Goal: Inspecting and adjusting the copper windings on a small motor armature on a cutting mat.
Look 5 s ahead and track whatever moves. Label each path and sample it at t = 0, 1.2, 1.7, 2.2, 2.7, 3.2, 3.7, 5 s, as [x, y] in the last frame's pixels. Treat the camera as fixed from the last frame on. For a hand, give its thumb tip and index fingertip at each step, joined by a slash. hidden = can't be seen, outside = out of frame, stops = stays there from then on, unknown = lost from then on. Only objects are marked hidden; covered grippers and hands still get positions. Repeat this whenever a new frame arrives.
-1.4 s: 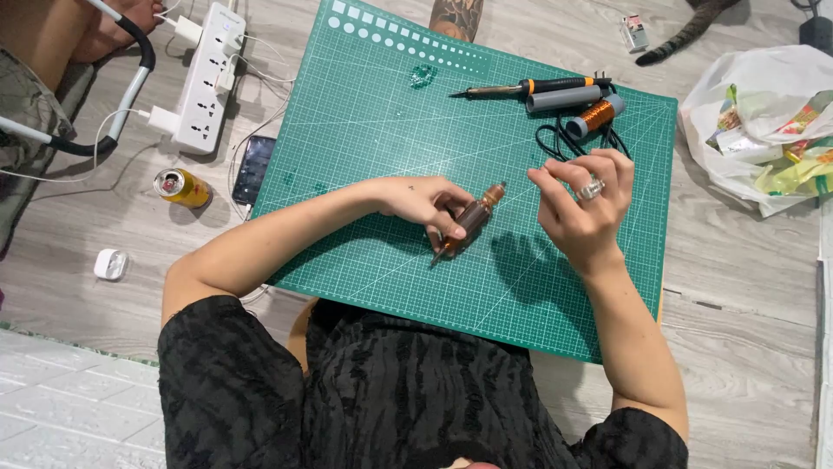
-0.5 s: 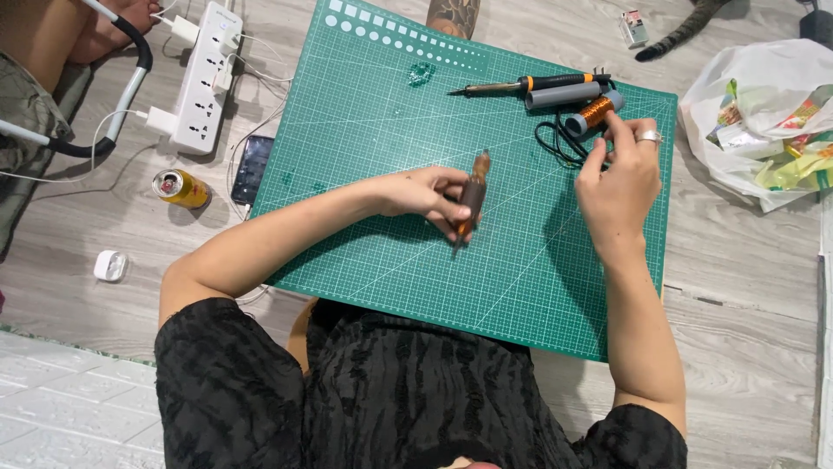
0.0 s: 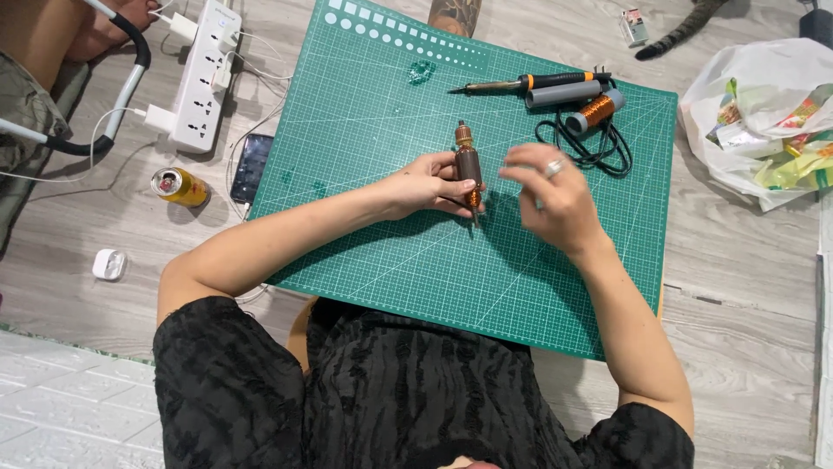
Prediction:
small motor armature with copper windings: [469, 169] [467, 168] [469, 170] [467, 166] [462, 161] [470, 162] [477, 181] [447, 155]
left hand: [472, 185]/[478, 172] [475, 181]/[469, 161] [476, 179]/[478, 156] [473, 174]/[476, 151] [476, 166]/[464, 156] [476, 175]/[470, 179] [485, 191]/[479, 179] [466, 152]/[474, 140]
right hand: [533, 171]/[497, 171] [484, 202]/[493, 196] [507, 191]/[496, 185] [500, 187]/[492, 186] [492, 186]/[497, 175] [496, 184]/[502, 177] [494, 193]/[498, 184] [495, 183]/[478, 176]

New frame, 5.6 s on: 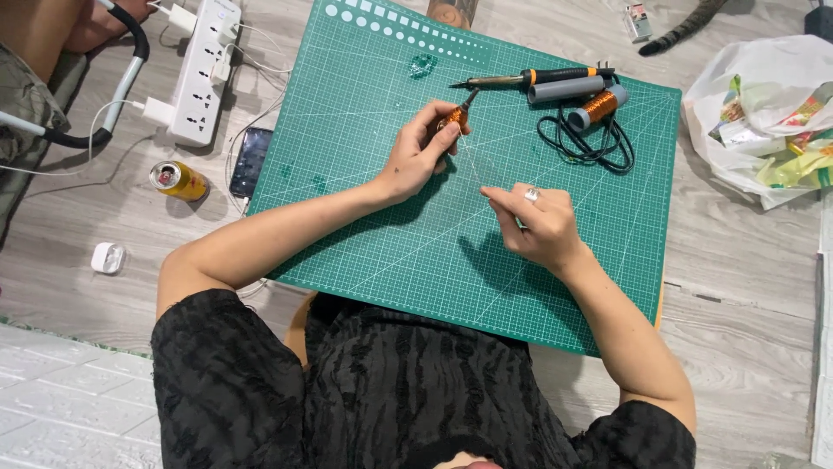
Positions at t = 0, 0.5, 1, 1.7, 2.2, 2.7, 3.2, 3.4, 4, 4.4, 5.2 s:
small motor armature with copper windings: [446, 132] [438, 130] [433, 129] [419, 117] [419, 119] [452, 133] [454, 160] [455, 165] [456, 166] [464, 206] [471, 213]
left hand: [454, 122]/[466, 116] [442, 108]/[454, 107] [437, 101]/[450, 104] [418, 85]/[435, 90] [417, 79]/[433, 87] [451, 114]/[461, 119] [467, 156]/[478, 152] [469, 163]/[481, 156] [468, 164]/[481, 157] [479, 215]/[492, 201] [483, 224]/[489, 199]
right hand: [493, 191]/[481, 191] [489, 218]/[488, 225] [498, 231]/[496, 243] [541, 194]/[524, 188] [561, 150]/[548, 149] [503, 179]/[508, 139] [484, 197]/[474, 181] [486, 196]/[472, 183] [505, 185]/[483, 179] [502, 184]/[491, 172] [509, 181]/[511, 191]

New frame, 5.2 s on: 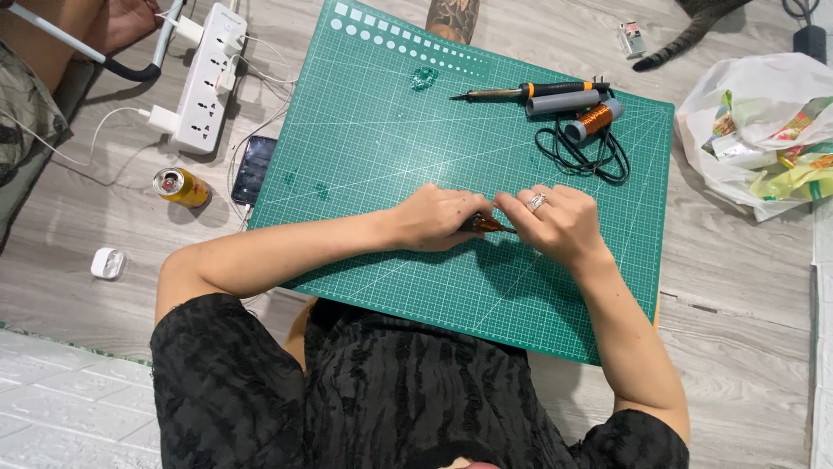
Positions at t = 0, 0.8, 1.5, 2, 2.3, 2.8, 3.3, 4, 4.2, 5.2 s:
small motor armature with copper windings: [470, 223] [459, 188] [474, 227] [471, 203] [463, 192] [467, 204] [470, 219] [463, 195] [465, 202] [464, 195]
left hand: [482, 234]/[487, 210] [480, 200]/[479, 167] [488, 243]/[495, 221] [483, 218]/[486, 187] [481, 203]/[477, 165] [479, 218]/[479, 190] [477, 232]/[488, 197] [484, 204]/[480, 179] [485, 215]/[483, 191] [480, 208]/[479, 178]
right hand: [507, 192]/[509, 202] [506, 198]/[488, 196] [510, 193]/[504, 198] [497, 214]/[491, 216] [494, 201]/[490, 208] [502, 208]/[491, 201] [510, 188]/[508, 196] [504, 196]/[503, 203] [504, 204]/[497, 202] [500, 199]/[496, 208]

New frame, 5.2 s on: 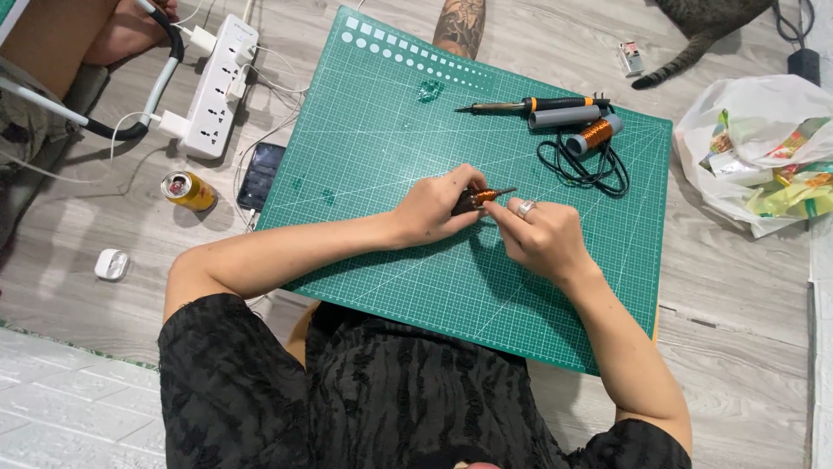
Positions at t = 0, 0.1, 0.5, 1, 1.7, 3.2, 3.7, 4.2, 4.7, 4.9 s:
small motor armature with copper windings: [466, 201] [463, 197] [459, 195] [458, 199] [470, 221] [460, 184] [463, 176] [462, 173] [467, 178] [466, 178]
left hand: [481, 213]/[480, 184] [481, 209]/[477, 176] [481, 203]/[473, 165] [483, 207]/[476, 169] [487, 241]/[486, 212] [452, 190]/[471, 182] [470, 211]/[475, 190] [461, 197]/[474, 177] [457, 189]/[467, 172] [471, 192]/[478, 177]
right hand: [501, 204]/[497, 213] [508, 204]/[496, 206] [508, 201]/[494, 204] [508, 195]/[499, 208] [509, 191]/[510, 196] [548, 173]/[544, 180] [545, 174]/[539, 180] [530, 166]/[528, 163] [511, 180]/[505, 178] [499, 185]/[493, 182]

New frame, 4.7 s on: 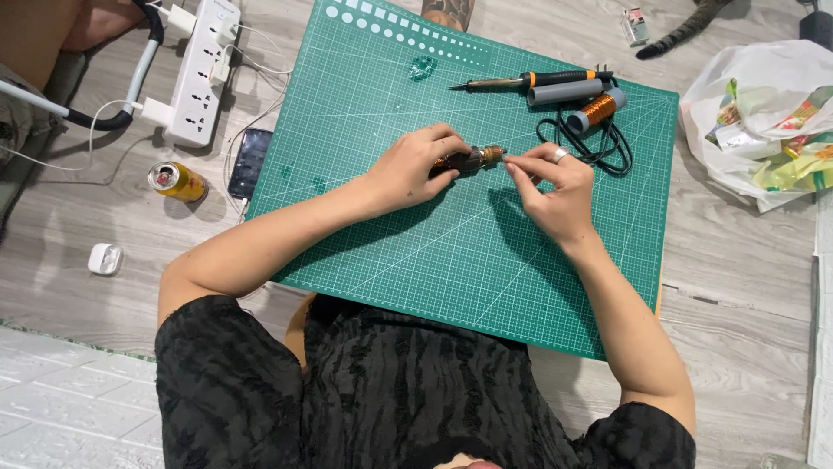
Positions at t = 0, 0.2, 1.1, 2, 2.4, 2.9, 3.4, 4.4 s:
left hand: [455, 171]/[465, 153] [470, 175]/[476, 158] [440, 153]/[432, 161] [391, 165]/[388, 154] [380, 135]/[386, 131] [400, 129]/[434, 105] [438, 114]/[424, 91] [440, 143]/[482, 130]
right hand: [512, 161]/[505, 159] [498, 167]/[492, 164] [494, 164]/[491, 159] [482, 162]/[486, 163] [488, 169]/[490, 168] stops

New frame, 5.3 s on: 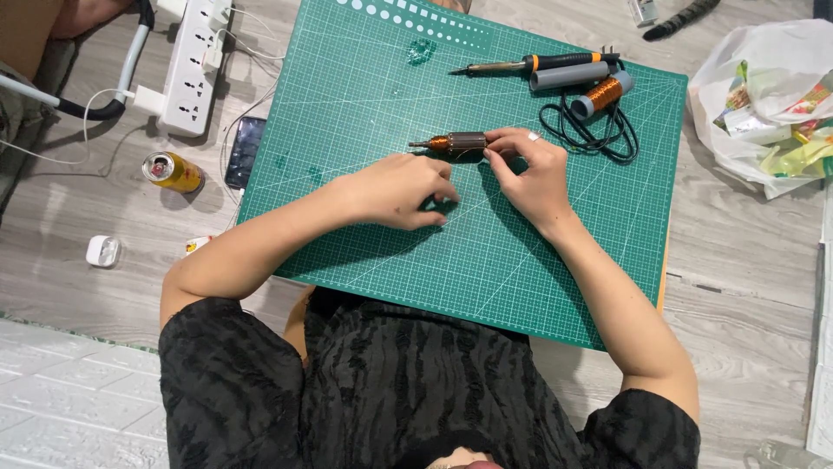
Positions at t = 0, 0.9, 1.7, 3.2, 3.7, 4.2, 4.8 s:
left hand: [439, 219]/[447, 201] [437, 140]/[442, 143] [446, 141]/[454, 147] [447, 140]/[442, 144] [445, 143]/[443, 139] [446, 146]/[458, 134] [453, 143]/[458, 127]

